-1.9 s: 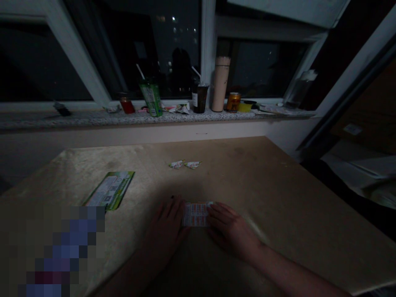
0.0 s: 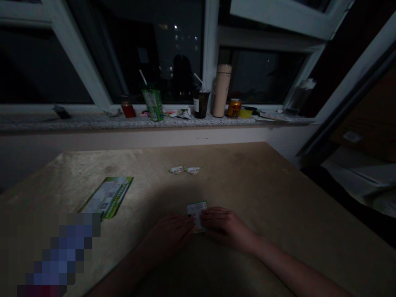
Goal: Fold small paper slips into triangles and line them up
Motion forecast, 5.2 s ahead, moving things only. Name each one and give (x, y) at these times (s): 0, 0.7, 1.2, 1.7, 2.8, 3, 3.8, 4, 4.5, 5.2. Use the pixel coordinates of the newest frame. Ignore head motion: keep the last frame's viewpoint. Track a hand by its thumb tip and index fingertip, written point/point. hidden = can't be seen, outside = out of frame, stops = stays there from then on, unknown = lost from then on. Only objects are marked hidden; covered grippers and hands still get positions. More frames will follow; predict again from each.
left hand: (191, 230)/(198, 225) (191, 255)/(199, 222) (191, 240)/(197, 219) (196, 256)/(201, 218) (198, 255)/(202, 215) (198, 254)/(203, 215) unknown
right hand: (206, 235)/(199, 229) (203, 207)/(205, 213) (202, 202)/(202, 204) (203, 201)/(203, 202) (202, 202)/(203, 202) (202, 201)/(203, 203) (205, 204)/(202, 196) (207, 226)/(198, 212) (210, 232)/(199, 212) (210, 233)/(200, 212)

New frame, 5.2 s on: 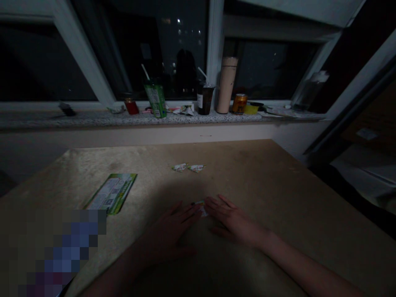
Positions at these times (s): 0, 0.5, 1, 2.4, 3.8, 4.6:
left hand: (196, 253)/(204, 213) (194, 250)/(205, 214) (202, 267)/(203, 216) (192, 252)/(199, 213) (197, 249)/(205, 214) (197, 246)/(205, 214)
right hand: (213, 231)/(203, 209) (214, 241)/(203, 215) (215, 239)/(203, 216) (209, 236)/(200, 215) (216, 222)/(208, 215) (218, 217)/(211, 216)

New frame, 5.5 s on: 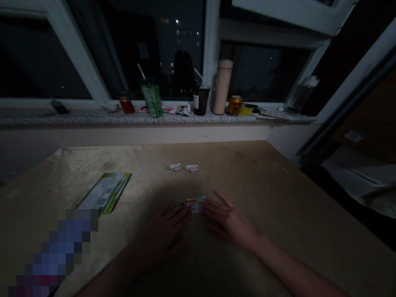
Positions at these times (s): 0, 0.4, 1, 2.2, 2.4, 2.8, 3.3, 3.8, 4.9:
left hand: (188, 244)/(195, 215) (188, 224)/(191, 204) (187, 224)/(197, 212) (178, 218)/(184, 207) (180, 218)/(185, 210) (183, 227)/(193, 210) (188, 241)/(195, 214) (189, 242)/(197, 213) (186, 257)/(194, 217)
right hand: (208, 227)/(199, 213) (205, 235)/(195, 214) (203, 235)/(194, 212) (209, 237)/(197, 213) (209, 238)/(197, 213) (211, 233)/(200, 215) (209, 223)/(204, 220) (206, 219)/(201, 216) (196, 202)/(202, 204)

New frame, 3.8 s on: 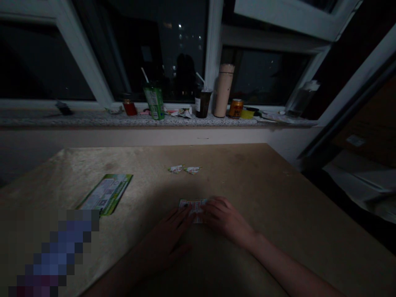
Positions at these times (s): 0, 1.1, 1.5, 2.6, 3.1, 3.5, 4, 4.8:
left hand: (189, 245)/(197, 216) (186, 261)/(194, 220) (191, 260)/(197, 219) (190, 258)/(196, 216) (191, 257)/(199, 218) (192, 258)/(199, 218) (192, 260)/(199, 218) (193, 262)/(199, 218)
right hand: (206, 222)/(201, 219) (197, 205)/(203, 207) (195, 206)/(204, 207) (199, 205)/(203, 206) stops

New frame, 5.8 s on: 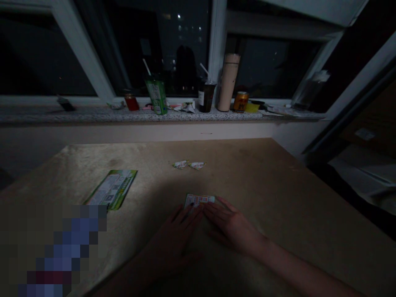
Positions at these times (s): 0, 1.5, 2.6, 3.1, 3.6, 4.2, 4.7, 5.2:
right hand: (210, 233)/(201, 212) (208, 226)/(199, 212) (214, 218)/(208, 206) (215, 214)/(211, 203) (212, 222)/(204, 208) (211, 226)/(201, 211) (209, 228)/(200, 213) (209, 227)/(199, 214)

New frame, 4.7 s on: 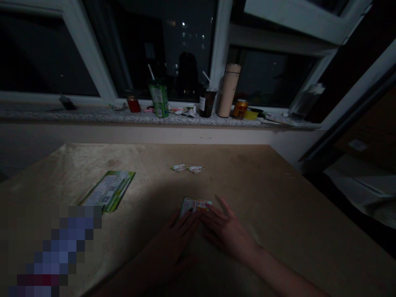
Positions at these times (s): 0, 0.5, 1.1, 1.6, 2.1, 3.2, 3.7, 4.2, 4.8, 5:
small printed paper slip: (196, 206) (197, 206) (199, 207) (196, 216) (196, 219) (198, 217) (200, 218) (205, 219) stops
left hand: (194, 257)/(204, 220) (193, 258)/(204, 221) (192, 244)/(202, 219) (187, 231)/(196, 231) (191, 235)/(200, 234) (185, 220)/(190, 213) (187, 220)/(191, 209) (192, 237)/(206, 220) (194, 248)/(207, 223) (194, 251)/(207, 222)
right hand: (205, 233)/(197, 218) (205, 232)/(196, 219) (206, 230)/(198, 218) (206, 227)/(200, 219) (207, 226)/(202, 222) (212, 217)/(208, 218) (210, 213)/(206, 216) (210, 215)/(203, 213) (204, 231)/(202, 216) (204, 234)/(202, 215)

